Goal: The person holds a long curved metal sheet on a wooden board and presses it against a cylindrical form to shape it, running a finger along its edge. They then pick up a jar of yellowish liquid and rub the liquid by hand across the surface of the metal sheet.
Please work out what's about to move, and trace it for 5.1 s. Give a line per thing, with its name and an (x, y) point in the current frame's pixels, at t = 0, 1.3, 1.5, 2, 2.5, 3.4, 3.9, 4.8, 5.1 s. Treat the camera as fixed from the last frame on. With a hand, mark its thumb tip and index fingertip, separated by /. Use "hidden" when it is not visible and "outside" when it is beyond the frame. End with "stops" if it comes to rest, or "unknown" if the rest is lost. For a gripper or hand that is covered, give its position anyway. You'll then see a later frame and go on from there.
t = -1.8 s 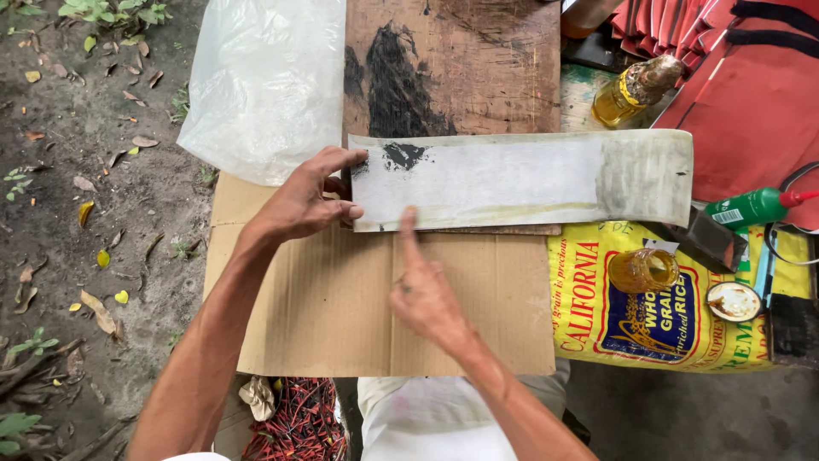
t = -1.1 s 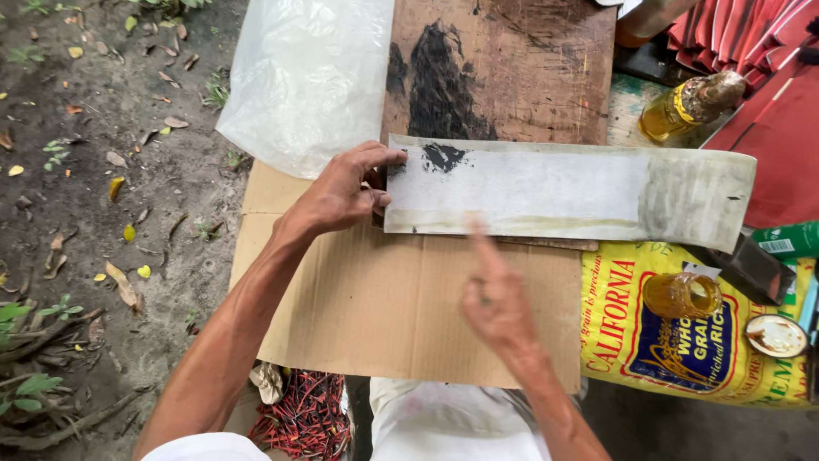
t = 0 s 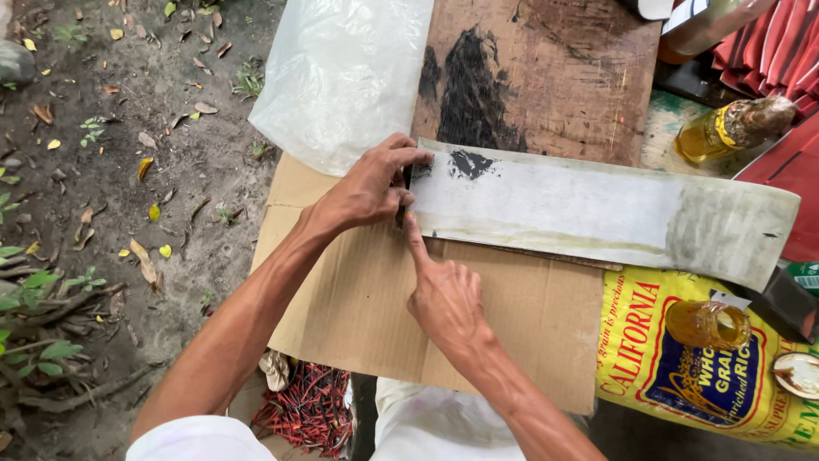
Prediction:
long curved grey-white sheet: (601, 210) (531, 209) (522, 207) (514, 204) (515, 205) (521, 204) (493, 205) (500, 205) (502, 206)
left hand: (400, 196)/(430, 159) (372, 196)/(396, 158) (367, 194)/(389, 155) (365, 193)/(384, 152) (364, 192)/(385, 152) (367, 193)/(386, 156) (329, 192)/(351, 151) stops
right hand: (434, 293)/(417, 215) (709, 375)/(708, 328) (669, 367)/(670, 327) (666, 357)/(663, 325) (665, 361)/(673, 324) (717, 389)/(719, 350) (576, 320)/(604, 259) (548, 302)/(587, 238) (556, 299)/(596, 236)

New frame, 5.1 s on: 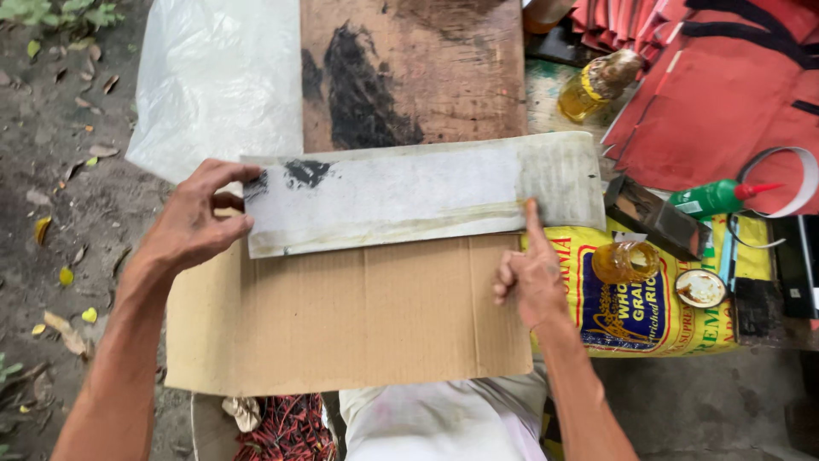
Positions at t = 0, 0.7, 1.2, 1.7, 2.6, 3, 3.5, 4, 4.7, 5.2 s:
long curved grey-white sheet: (424, 192) (456, 186) (475, 180) (486, 179) (475, 183) (458, 190) (416, 196) (418, 194) (410, 194) (370, 194)
left hand: (249, 220)/(260, 174) (287, 219)/(297, 171) (301, 217)/(311, 171) (302, 211)/(320, 169) (291, 205)/(309, 171) (269, 207)/(290, 169) (235, 217)/(249, 176) (237, 217)/(250, 175) (228, 221)/(243, 178) (201, 217)/(210, 176)
right hand: (492, 269)/(516, 203) (410, 286)/(403, 211) (370, 293)/(344, 218) (368, 282)/(325, 219) (451, 273)/(417, 213) (498, 272)/(479, 205) (525, 270)/(513, 202) (521, 282)/(499, 214) (486, 279)/(463, 214) (602, 281)/(652, 214)

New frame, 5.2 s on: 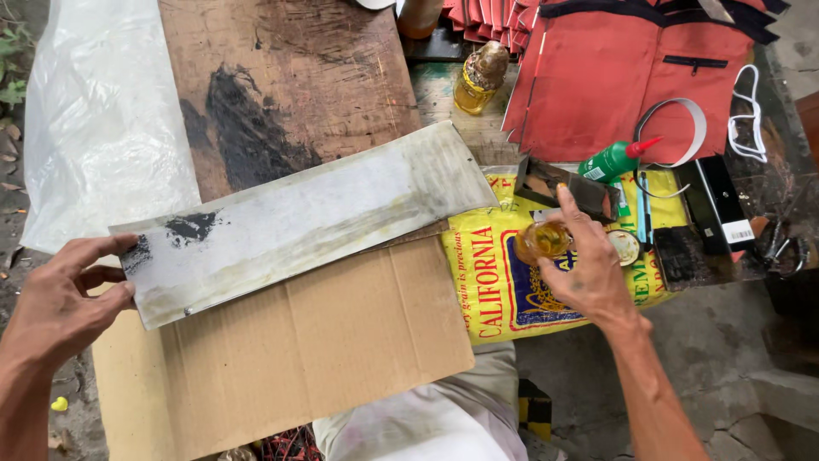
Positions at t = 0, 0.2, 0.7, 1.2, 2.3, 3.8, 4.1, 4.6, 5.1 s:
long curved grey-white sheet: (307, 222) (301, 223) (299, 220) (302, 222) (342, 213) (346, 212) (343, 215) (337, 211) (336, 213)
open glass jar of yellowish liquid: (543, 242) (515, 240) stops
left hand: (130, 285)/(132, 242) (124, 284)/(128, 242) (122, 282)/(125, 240) (128, 281)/(130, 239) (157, 282)/(164, 234) stops
right hand: (539, 258)/(564, 185) (504, 253)/(547, 191) (521, 279)/(506, 240) (521, 268)/(508, 240) (437, 252)/(435, 183) (445, 251)/(431, 187) (435, 256)/(420, 187) (442, 255)/(404, 194) (464, 256)/(431, 200)

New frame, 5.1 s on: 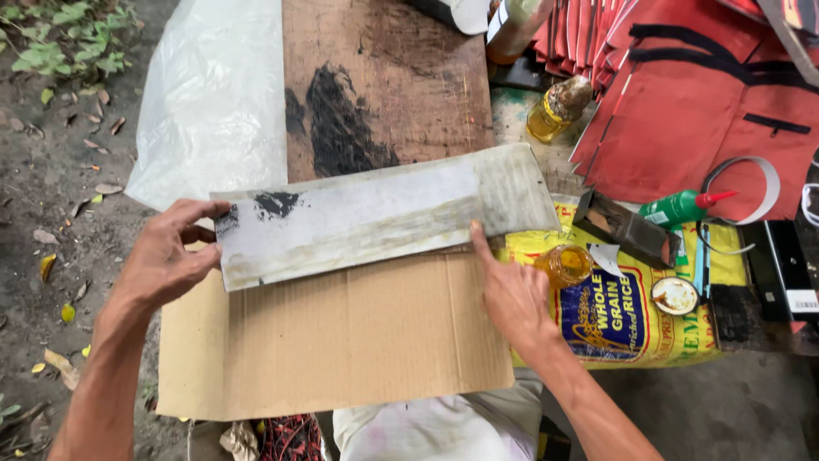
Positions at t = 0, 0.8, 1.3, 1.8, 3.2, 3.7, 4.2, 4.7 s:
long curved grey-white sheet: (385, 215) (356, 217) (353, 216) (355, 217) (393, 209) stops
open glass jar of yellowish liquid: (564, 265) (549, 268) (541, 269) (557, 266) (511, 286) (494, 264) (485, 245) (479, 235)
left hand: (218, 245)/(230, 206) (192, 249)/(203, 210) (187, 249)/(196, 209) (191, 246)/(201, 207) (504, 307)/(521, 240) (485, 282)/(497, 236) (470, 261)/(481, 220) (461, 249)/(470, 210)
right hand: (503, 278)/(480, 217) (537, 288)/(578, 225) (548, 305)/(544, 274) (552, 310)/(561, 271) (519, 321)/(510, 284) (531, 298)/(507, 274) (531, 286)/(498, 252) (512, 269)/(490, 245)

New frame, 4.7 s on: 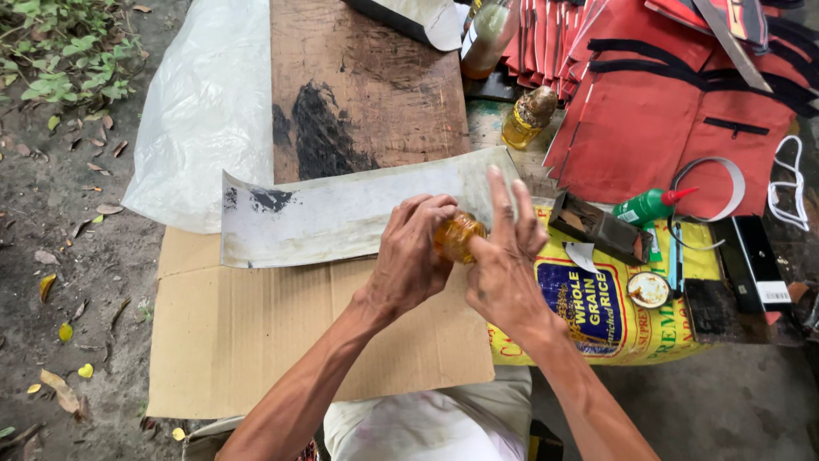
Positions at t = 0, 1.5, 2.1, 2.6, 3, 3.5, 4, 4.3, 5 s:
long curved grey-white sheet: (374, 211) (390, 221) (387, 219) (387, 222) (390, 223) stops
open glass jar of yellowish liquid: (458, 236) (442, 152) (417, 166) (403, 169) (405, 167) (403, 171) stops
left hand: (442, 250)/(447, 211) (432, 185)/(443, 145) (408, 194)/(415, 157) (395, 193)/(403, 159) stops
right hand: (492, 268)/(470, 246) (464, 260)/(479, 201) (442, 259)/(451, 203) (414, 266)/(413, 211) (425, 243)/(426, 189) (470, 234)/(463, 174) (481, 223)/(466, 182) (470, 220)/(469, 189) (437, 226)/(454, 199)

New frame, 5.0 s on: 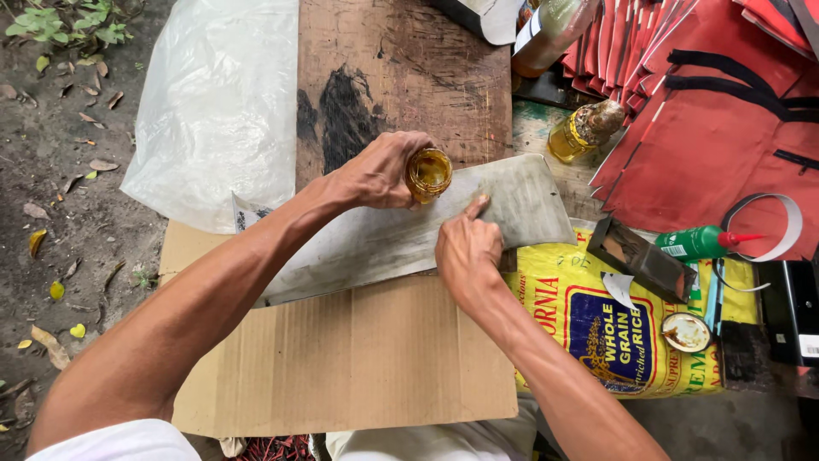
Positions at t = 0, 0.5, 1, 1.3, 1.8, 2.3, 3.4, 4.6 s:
open glass jar of yellowish liquid: (427, 174) (425, 173) (423, 173) (425, 174) (425, 176) (393, 208) (398, 208) (439, 222)
left hand: (421, 201)/(431, 162) (417, 202)/(428, 160) (418, 200)/(425, 160) (417, 199)/(424, 160) (421, 196)/(428, 156) (388, 227)/(399, 190) (387, 226)/(402, 190) (424, 238)/(442, 198)
right hand: (457, 230)/(478, 203) (479, 231)/(481, 178) (495, 225)/(485, 174) (481, 228)/(474, 178) (483, 228)/(475, 177) (487, 222)/(487, 200) (502, 234)/(471, 179) (471, 266)/(446, 245)

